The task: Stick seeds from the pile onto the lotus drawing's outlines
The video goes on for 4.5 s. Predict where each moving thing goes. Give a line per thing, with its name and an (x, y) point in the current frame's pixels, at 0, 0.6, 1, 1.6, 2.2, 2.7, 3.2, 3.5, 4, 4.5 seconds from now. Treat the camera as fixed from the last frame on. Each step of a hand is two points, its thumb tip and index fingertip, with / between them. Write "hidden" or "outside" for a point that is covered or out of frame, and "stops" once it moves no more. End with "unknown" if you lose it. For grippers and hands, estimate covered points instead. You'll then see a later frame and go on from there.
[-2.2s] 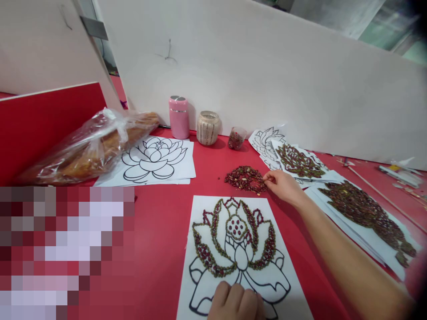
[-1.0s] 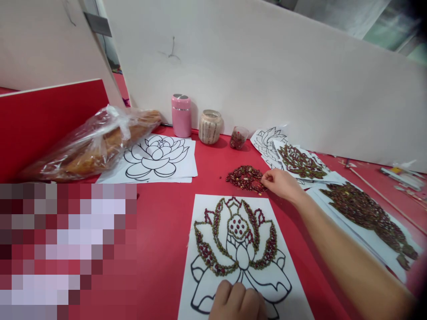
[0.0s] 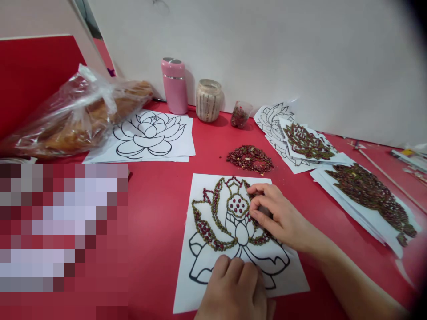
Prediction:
left hand: (257, 282)/(263, 279) (258, 282)/(262, 285) (259, 284)/(261, 286) (257, 282)/(262, 284) (256, 282)/(260, 282) (254, 277)/(260, 290) (258, 279)/(260, 289) (260, 286)/(261, 276) unknown
right hand: (256, 212)/(254, 217) (254, 213)/(255, 220) (253, 215)/(255, 220) (259, 212)/(258, 216) (255, 217)/(253, 222) (254, 215)/(254, 211) (253, 215)/(252, 211) (277, 188)/(274, 183) (271, 158)/(267, 157) (256, 161)/(257, 165)

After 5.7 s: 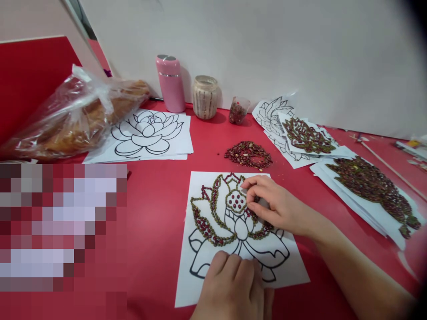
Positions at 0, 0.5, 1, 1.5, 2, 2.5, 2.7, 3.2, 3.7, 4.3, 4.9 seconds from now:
small dark red seed: (248, 204) (246, 219) (246, 219) (248, 215) (245, 219) stops
left hand: (261, 276)/(264, 269) (262, 277)/(263, 273) (259, 277)/(262, 276) (258, 277)/(260, 276) stops
right hand: (254, 205)/(253, 210) (252, 218)/(252, 224) (252, 217)/(249, 223) (258, 214)/(254, 216) (253, 217)/(249, 224) (251, 216)/(251, 224) (252, 215)/(251, 224) (251, 212)/(252, 220) (251, 217)/(250, 224) (257, 208)/(251, 210) (252, 215)/(251, 224)

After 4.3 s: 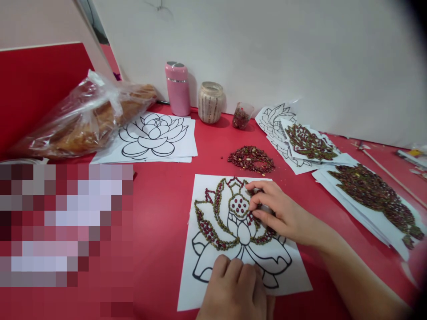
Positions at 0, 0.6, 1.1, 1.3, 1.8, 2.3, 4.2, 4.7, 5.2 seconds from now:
small dark red seed: hidden hidden hidden hidden hidden hidden (253, 159) (262, 163) (247, 215)
right hand: (260, 213)/(255, 215) (255, 220)/(255, 228) (254, 220)/(255, 226) (256, 217)/(255, 225) (253, 220)/(254, 227) (255, 219)/(257, 228) (256, 160)/(256, 164) (264, 165)/(262, 169) (252, 218)/(252, 222)

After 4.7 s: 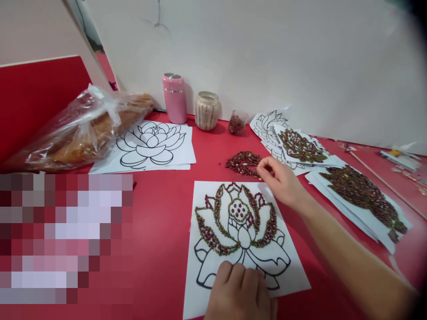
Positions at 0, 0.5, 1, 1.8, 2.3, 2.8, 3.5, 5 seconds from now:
small dark red seed: (258, 168) (247, 219) (247, 220) (250, 211) (247, 214) (257, 203) (246, 220) (247, 216)
left hand: (260, 284)/(262, 287) (254, 279)/(263, 293) (260, 286)/(265, 288) (257, 282)/(264, 289) (254, 279)/(262, 289) (257, 282)/(265, 288) (263, 284)/(266, 282) (258, 279)/(264, 275)
right hand: (261, 170)/(259, 174) (252, 222)/(251, 226) (252, 223)/(251, 225) (255, 214)/(255, 212) (252, 217)/(250, 212) (261, 206)/(258, 200) (254, 220)/(251, 224) (254, 217)/(253, 224)

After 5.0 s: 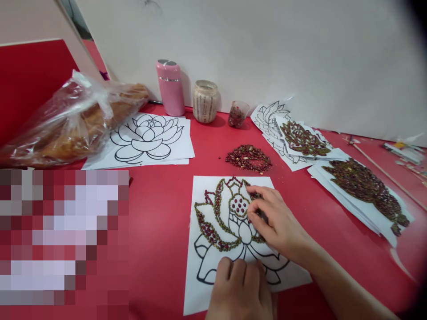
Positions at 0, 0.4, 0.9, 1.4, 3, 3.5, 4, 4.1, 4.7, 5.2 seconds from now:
small dark red seed: hidden hidden hidden hidden hidden hidden (248, 156) (251, 156) (259, 208) (246, 218)
right hand: (255, 212)/(254, 219) (254, 215)/(252, 220) (253, 217)/(251, 215) (256, 210)/(254, 204) (270, 178)/(265, 171) (252, 159)/(251, 161) (250, 157)/(249, 160) (253, 156)/(252, 158) (264, 211)/(262, 213) (252, 219)/(248, 222)

